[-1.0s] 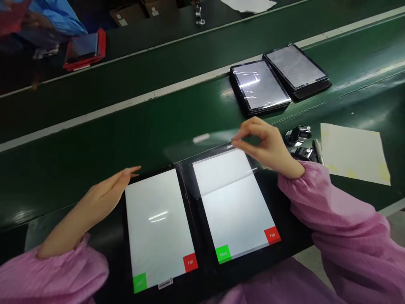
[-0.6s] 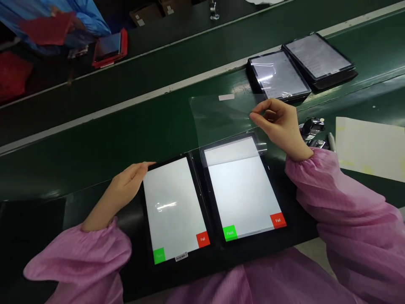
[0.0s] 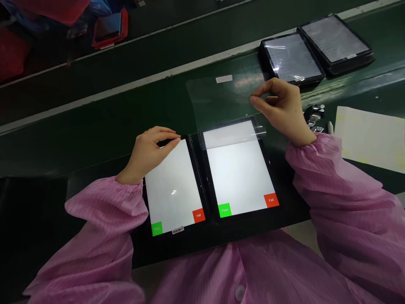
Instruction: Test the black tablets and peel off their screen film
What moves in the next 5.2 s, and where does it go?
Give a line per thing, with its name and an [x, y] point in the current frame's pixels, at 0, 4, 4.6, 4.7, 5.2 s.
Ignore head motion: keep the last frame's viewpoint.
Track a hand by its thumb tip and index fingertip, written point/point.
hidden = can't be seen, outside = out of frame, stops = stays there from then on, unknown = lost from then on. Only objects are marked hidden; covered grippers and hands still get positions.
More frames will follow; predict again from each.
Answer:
clear screen film: [226, 110] [238, 172] stops
clear screen film: [173, 187] [145, 105] [143, 125] [147, 132] [152, 165]
left hand: [180, 138]/[181, 138] [150, 257]/[147, 248] [180, 229]/[147, 199] [180, 229]/[146, 199] [171, 245]/[126, 206]
right hand: [247, 100]/[251, 99] [160, 89]/[158, 93] [166, 119]/[163, 124] [168, 128]/[166, 131] [169, 175]/[172, 173]

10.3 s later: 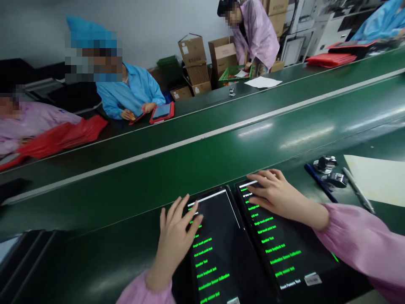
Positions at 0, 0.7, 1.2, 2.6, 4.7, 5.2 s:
black tablet: [285, 235] [285, 235] [285, 235] [287, 226] [256, 139] [251, 144]
clear screen film: [285, 235] [285, 235] [285, 235] [287, 226] [256, 139] [251, 144]
left hand: [197, 216]/[200, 207] [196, 222]/[199, 209] [187, 213]/[181, 200] [199, 212]/[190, 190] unknown
right hand: [248, 197]/[247, 192] [253, 195]/[248, 194] [277, 181]/[267, 173] [282, 185]/[271, 164] [252, 137]/[245, 140] [256, 167]/[252, 167]

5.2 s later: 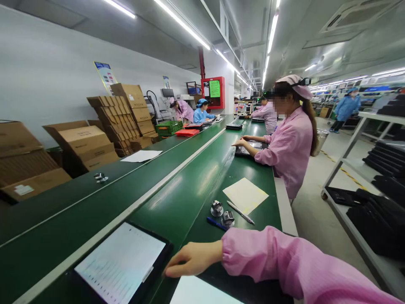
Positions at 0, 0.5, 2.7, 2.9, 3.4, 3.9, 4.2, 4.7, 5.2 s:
clear screen film: hidden outside outside outside [162, 298] [157, 284] [155, 292] [155, 297] [164, 276]
right hand: [163, 275]/[158, 278] [173, 279]/[180, 275] unknown

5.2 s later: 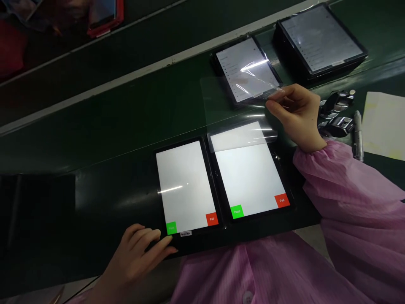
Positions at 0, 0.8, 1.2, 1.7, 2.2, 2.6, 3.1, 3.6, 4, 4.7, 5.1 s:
clear screen film: [239, 111] [240, 131] [229, 136] [245, 169] stops
clear screen film: [186, 187] [177, 161] [177, 157] [182, 154] [184, 154] [182, 157] [185, 155] [133, 165] [180, 185] [188, 267] [191, 271]
right hand: [263, 104]/[270, 103] [261, 133]/[271, 114] [223, 156]/[225, 118] [275, 222]/[256, 202] [267, 208]/[246, 217] [232, 219]/[227, 217] [198, 224]/[201, 210] [196, 160]/[198, 146] [169, 181]/[192, 185] [233, 303]/[221, 279] [230, 257]/[219, 248]

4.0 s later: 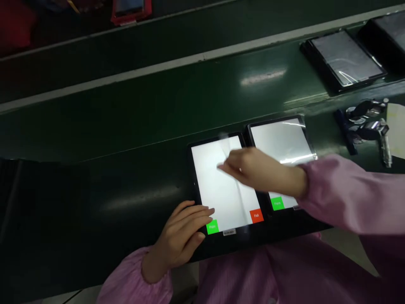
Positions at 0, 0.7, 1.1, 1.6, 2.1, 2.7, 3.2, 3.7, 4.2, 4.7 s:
black tablet: [283, 160] [283, 160] [283, 160] [283, 160] [283, 160] [283, 160] [283, 160] [283, 160] [284, 170] [282, 169]
clear screen film: [284, 159] [284, 159] [284, 159] [284, 159] [284, 159] [284, 159] [284, 159] [284, 159] [284, 170] [282, 169]
clear screen film: [221, 177] [238, 264] [241, 267] [226, 184] [226, 184] [226, 184] [226, 184] [221, 181] [217, 182] [217, 180]
left hand: [199, 233]/[215, 223] [248, 298]/[253, 296] [236, 274]/[243, 270] [195, 212]/[202, 198] [201, 220]/[201, 199] [230, 248]/[214, 218] [224, 222]/[202, 192] [183, 130]/[191, 128] [191, 129]/[197, 129] [189, 128]/[197, 129]
right hand: [217, 171]/[233, 179] [314, 295]/[278, 275] [296, 248]/[273, 243] [274, 186]/[260, 178] [304, 197]/[293, 190] [315, 205]/[327, 166] [326, 201]/[341, 168] [333, 193]/[345, 169] [329, 186]/[331, 168] [339, 186]/[336, 170]

